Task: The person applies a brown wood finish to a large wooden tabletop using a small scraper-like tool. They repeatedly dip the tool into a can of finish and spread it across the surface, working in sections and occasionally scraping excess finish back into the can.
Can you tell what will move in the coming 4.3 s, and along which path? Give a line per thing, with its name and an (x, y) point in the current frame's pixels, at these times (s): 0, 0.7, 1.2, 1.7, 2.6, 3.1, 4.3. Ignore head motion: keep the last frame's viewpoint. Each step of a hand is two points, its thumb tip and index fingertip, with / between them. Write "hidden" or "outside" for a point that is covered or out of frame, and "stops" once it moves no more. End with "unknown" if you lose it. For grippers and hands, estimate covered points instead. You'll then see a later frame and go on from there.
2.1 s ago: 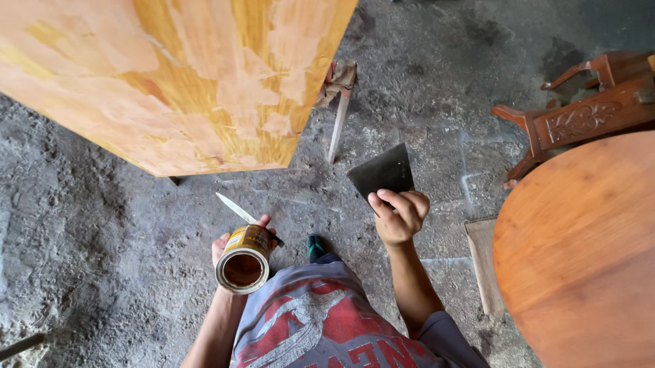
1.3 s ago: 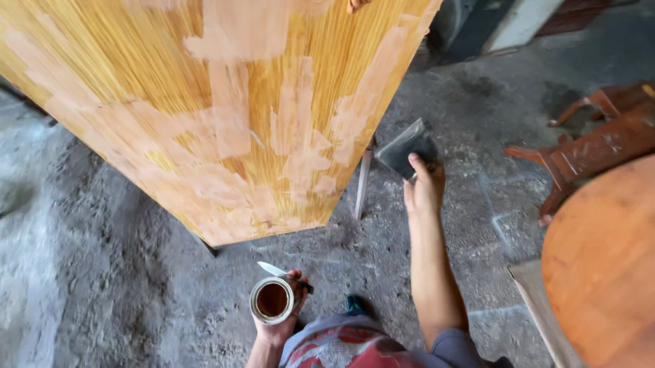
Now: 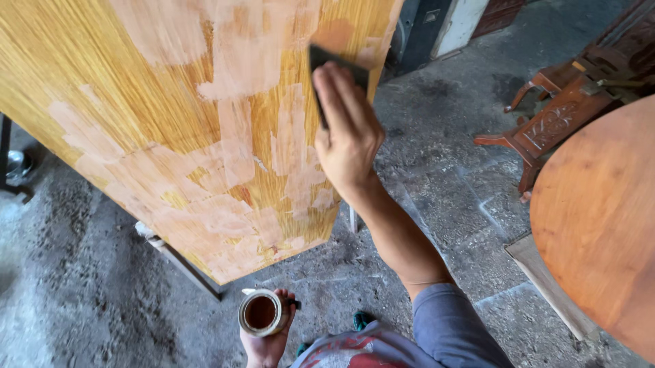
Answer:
small black-handled knife: (250, 292) (254, 296) (263, 288) (254, 293) (252, 301) (252, 293) (264, 288)
flat dark metal scraper: (338, 82) (346, 33) (318, 28) outside (391, 48) (417, 24) outside
right hand: (338, 92)/(325, 68) (344, 62)/(326, 24) (323, 50)/(295, 26) (359, 10)/outside (397, 64)/(387, 33) (430, 52)/(421, 14) outside

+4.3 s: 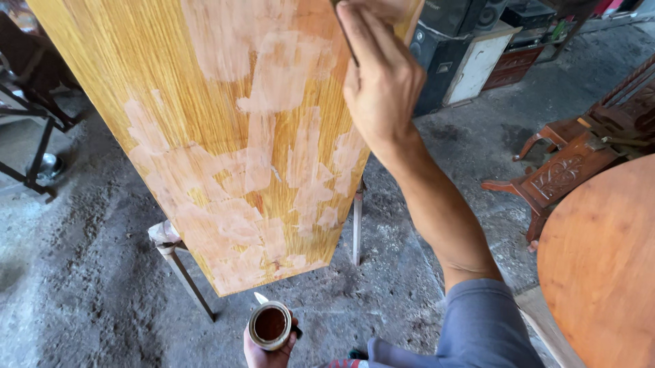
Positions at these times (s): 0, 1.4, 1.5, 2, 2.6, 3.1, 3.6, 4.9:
open tin can of brown finish: (270, 325) (276, 324) (275, 320) (278, 334) (298, 350) (244, 362) (198, 353) (218, 340)
small black-handled knife: (263, 301) (270, 298) (271, 295) (267, 310) (288, 322) (249, 329) (211, 323) (230, 312)
flat dark metal scraper: (353, 22) (351, 79) (351, 83) (446, 208) (393, 263) (362, 232) (347, 199) (336, 192)
left hand: (253, 317)/(279, 309) (261, 314)/(286, 304) (261, 314)/(287, 303) (259, 329)/(283, 311) (276, 341)/(301, 320) (238, 345)/(260, 331) (192, 335)/(221, 329) (207, 324)/(237, 319)

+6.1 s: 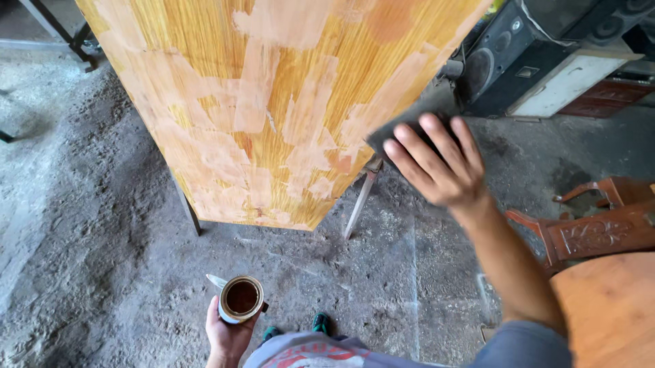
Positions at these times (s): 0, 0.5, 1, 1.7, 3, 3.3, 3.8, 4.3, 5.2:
open tin can of brown finish: (241, 300) (235, 305) (231, 302) (227, 309) (220, 324) (216, 321) (191, 313) (145, 297) (149, 299)
small black-handled knife: (220, 283) (218, 284) (219, 280) (215, 286) (200, 307) (191, 308) (168, 298) (128, 277) (136, 275)
flat dark metal scraper: (414, 125) (397, 111) (380, 101) (347, 140) (253, 214) (219, 203) (218, 107) (190, 73) (185, 62)
left hand: (215, 298)/(237, 284) (210, 301)/(231, 289) (209, 294)/(232, 284) (205, 301)/(228, 290) (194, 318)/(218, 305) (187, 322)/(209, 306) (162, 312)/(185, 298) (118, 291)/(144, 281) (124, 288)/(152, 280)
right hand: (404, 148)/(394, 144) (391, 128)/(374, 110) (364, 110)/(359, 92) (341, 140)/(330, 124) (272, 215)/(243, 203) (244, 199)/(214, 188) (233, 119)/(210, 96) (178, 83)/(151, 58) (174, 80)/(143, 54)

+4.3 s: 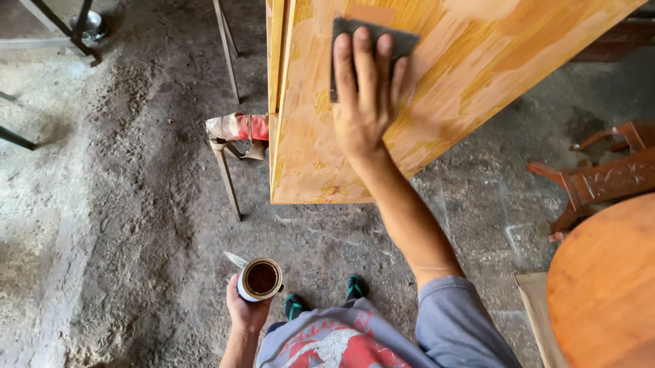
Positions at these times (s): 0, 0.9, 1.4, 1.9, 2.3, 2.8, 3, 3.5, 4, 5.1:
open tin can of brown finish: (260, 279) (265, 280) (273, 283) (280, 273) (290, 258) (282, 261) (279, 267) (290, 268) (287, 269) (289, 259)
small black-handled knife: (241, 263) (248, 260) (254, 264) (261, 256) (272, 239) (265, 243) (263, 246) (274, 247) (269, 253) (271, 242)
flat dark metal scraper: (370, 53) (369, 42) (361, 61) outside outside (367, 41) (344, 88) (348, 90) outside outside
left hand: (235, 276)/(255, 264) (241, 273)/(262, 262) (249, 278)/(270, 268) (256, 269)/(275, 258) (267, 253)/(286, 243) (260, 255)/(279, 246) (257, 259)/(276, 250) (265, 261)/(285, 252) (264, 267)/(284, 255) (265, 255)/(286, 245)
right hand: (346, 65)/(341, 41) (341, 62)/(340, 38) (348, 70)/(339, 42) outside (411, 3)/outside (343, 46)/(328, 22) (332, 83)/(323, 60) (342, 99)/(330, 72) outside outside

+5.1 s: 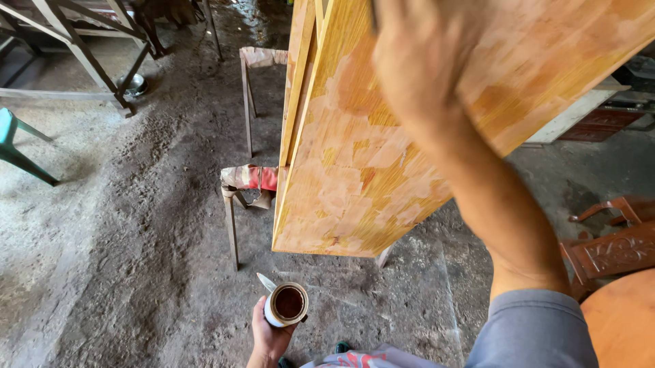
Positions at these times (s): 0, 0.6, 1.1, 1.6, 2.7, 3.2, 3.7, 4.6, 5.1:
open tin can of brown finish: (286, 305) (291, 310) (287, 308) (283, 309) (283, 304) (279, 304) (275, 328) outside outside
small black-handled knife: (269, 285) (276, 290) (271, 289) (270, 286) (273, 281) (269, 281) (264, 304) (339, 366) outside
flat dark metal scraper: (376, 12) (392, 54) (415, 17) (428, 83) (452, 82) (396, 149) (397, 139) outside outside
left hand: (262, 299)/(284, 290) (268, 303)/(290, 293) (264, 303)/(286, 292) (262, 301)/(282, 292) (263, 295)/(283, 289) (259, 296)/(280, 289) (254, 320)/(275, 311) outside outside
right hand: outside (382, 61)/(367, 41) (427, 20)/outside (459, 78)/(434, 49) (464, 85)/(454, 56) (377, 152)/(376, 143) (388, 149)/(385, 137) outside/(432, 367) outside

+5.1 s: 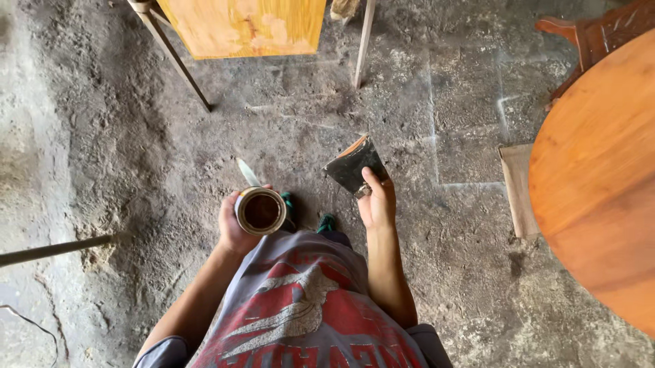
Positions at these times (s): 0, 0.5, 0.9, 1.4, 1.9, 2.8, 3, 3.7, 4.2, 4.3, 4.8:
open tin can of brown finish: (260, 211) (205, 194) (125, 136) (79, 92) (70, 84) (112, 94) (115, 98) (140, 124) (121, 118) (104, 116) (140, 101)
small black-handled knife: (251, 178) (193, 166) (118, 107) (77, 66) (72, 60) (110, 64) (111, 69) (127, 96) (111, 88) (97, 85) (152, 69)
flat dark metal scraper: (356, 167) (337, 128) (221, 15) outside outside outside outside (324, 152) (234, 64) (223, 68) (223, 98)
left hand: (238, 193)/(271, 188) (195, 180)/(217, 171) (106, 122)/(137, 116) (61, 77)/(93, 78) (59, 66)/(90, 69) (87, 74)/(127, 75) (91, 79)/(129, 78) (111, 108)/(149, 104) (92, 98)/(132, 97) (77, 98)/(116, 95) (129, 73)/(164, 85)
right hand: (365, 171)/(364, 157) (343, 134)/(346, 121) (226, 26)/(231, 9) outside outside outside outside (321, 147)/(329, 142) (238, 71)/(245, 61) (224, 73)/(231, 64) (223, 100)/(236, 97)

